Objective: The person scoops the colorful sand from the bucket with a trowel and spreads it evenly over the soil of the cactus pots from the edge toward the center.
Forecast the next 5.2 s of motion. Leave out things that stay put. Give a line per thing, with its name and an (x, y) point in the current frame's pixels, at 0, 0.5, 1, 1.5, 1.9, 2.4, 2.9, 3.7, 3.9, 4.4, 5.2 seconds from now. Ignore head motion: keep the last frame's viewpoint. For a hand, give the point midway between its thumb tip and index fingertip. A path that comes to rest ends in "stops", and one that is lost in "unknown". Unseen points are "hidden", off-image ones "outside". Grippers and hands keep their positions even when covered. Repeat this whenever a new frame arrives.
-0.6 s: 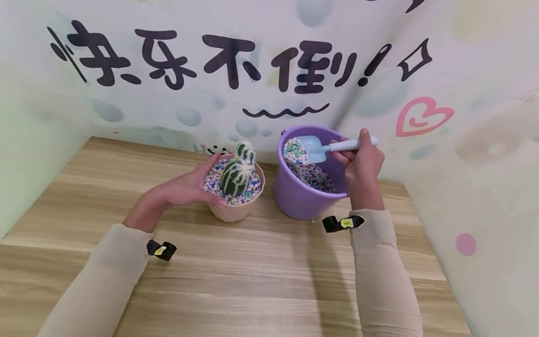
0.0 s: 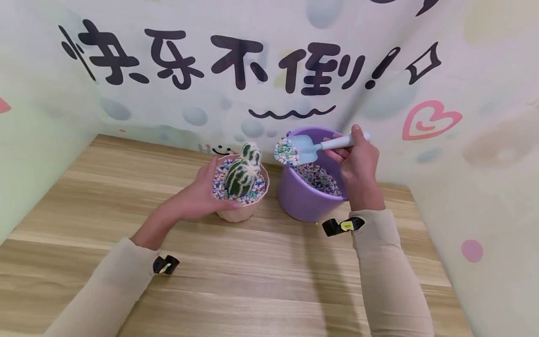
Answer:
light blue trowel: (317, 148) (307, 145) (303, 142) (300, 142) (301, 143) (301, 144) (300, 144) (297, 144) (296, 144) (298, 138) (323, 131)
right hand: (350, 127) (339, 120) (333, 113) (329, 111) (330, 113) (329, 111) (326, 111) (320, 110) (319, 110) (319, 100) (356, 94)

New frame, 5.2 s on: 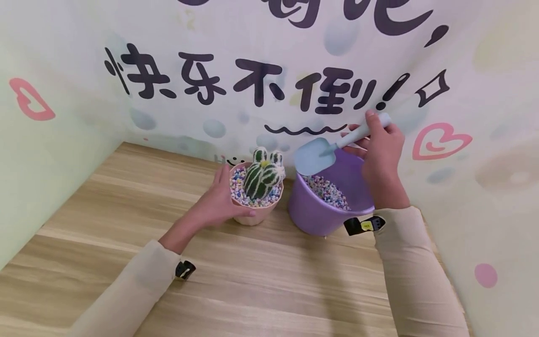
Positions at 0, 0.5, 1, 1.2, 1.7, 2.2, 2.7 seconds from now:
light blue trowel: (335, 146) (354, 148) (348, 159) (345, 163) (340, 171) stops
left hand: (244, 187) (248, 188) (249, 186) (249, 186) (253, 184) (256, 184) (257, 182)
right hand: (367, 113) (386, 116) (372, 125) (364, 129) (354, 140) (351, 147) (347, 155)

